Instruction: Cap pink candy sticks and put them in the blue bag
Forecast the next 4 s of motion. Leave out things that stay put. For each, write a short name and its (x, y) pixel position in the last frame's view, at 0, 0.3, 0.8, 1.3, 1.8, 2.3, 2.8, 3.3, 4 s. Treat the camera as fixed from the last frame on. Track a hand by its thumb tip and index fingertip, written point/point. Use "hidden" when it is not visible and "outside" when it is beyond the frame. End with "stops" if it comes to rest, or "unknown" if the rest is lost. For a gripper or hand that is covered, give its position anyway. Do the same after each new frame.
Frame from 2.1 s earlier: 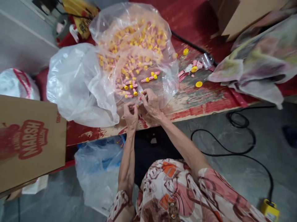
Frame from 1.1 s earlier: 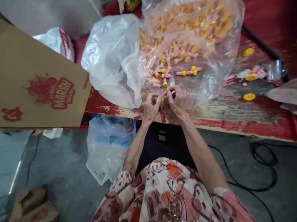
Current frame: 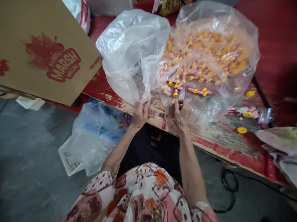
translucent white plastic bag: (133, 53) (133, 53) (133, 53) (131, 59) stops
pink candy stick with yellow cap: (175, 102) (175, 103) (175, 102) (176, 103) (181, 101) (178, 101) (172, 101) (173, 102) (174, 103)
left hand: (144, 105)/(147, 102) (163, 92)/(164, 88) (151, 99)/(154, 98) (135, 82)/(137, 76) (135, 86)/(134, 82) (164, 101)/(164, 98) (168, 100)/(165, 100) (169, 101)/(167, 100) (171, 100)/(167, 102)
right hand: (176, 102)/(175, 104) (178, 101)/(177, 104) (177, 101)/(176, 105) (179, 98)/(177, 104) (182, 100)/(180, 103) (181, 101)/(179, 103) (174, 100)/(171, 104) (186, 101)/(181, 101) (179, 102)/(175, 103)

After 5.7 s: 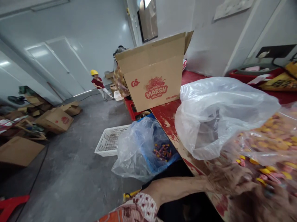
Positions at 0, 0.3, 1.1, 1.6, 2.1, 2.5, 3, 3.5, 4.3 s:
pink candy stick with yellow cap: hidden hidden hidden hidden hidden hidden (261, 167) (256, 168) (255, 169)
left hand: (254, 187)/(249, 186) (254, 190)/(249, 185) (250, 189)/(247, 184) (230, 197)/(248, 194) (256, 187)/(252, 185) (245, 183)/(248, 178) (240, 161)/(235, 164) (249, 182)/(246, 182) (235, 183)/(244, 185)

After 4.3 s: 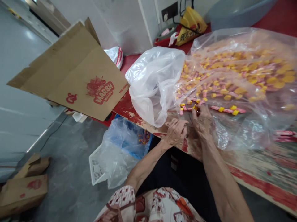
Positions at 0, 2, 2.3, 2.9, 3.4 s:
pink candy stick with yellow cap: (192, 109) (192, 115) (190, 114) (193, 111) (197, 110)
left hand: (184, 128)/(189, 125) (193, 127)/(193, 125) (192, 127)/(195, 124) (191, 124)/(192, 122) (178, 129)/(180, 126)
right hand: (194, 110)/(194, 107) (192, 114)/(193, 113) (191, 116)/(192, 113) (197, 112)/(195, 106) (198, 111)/(196, 109)

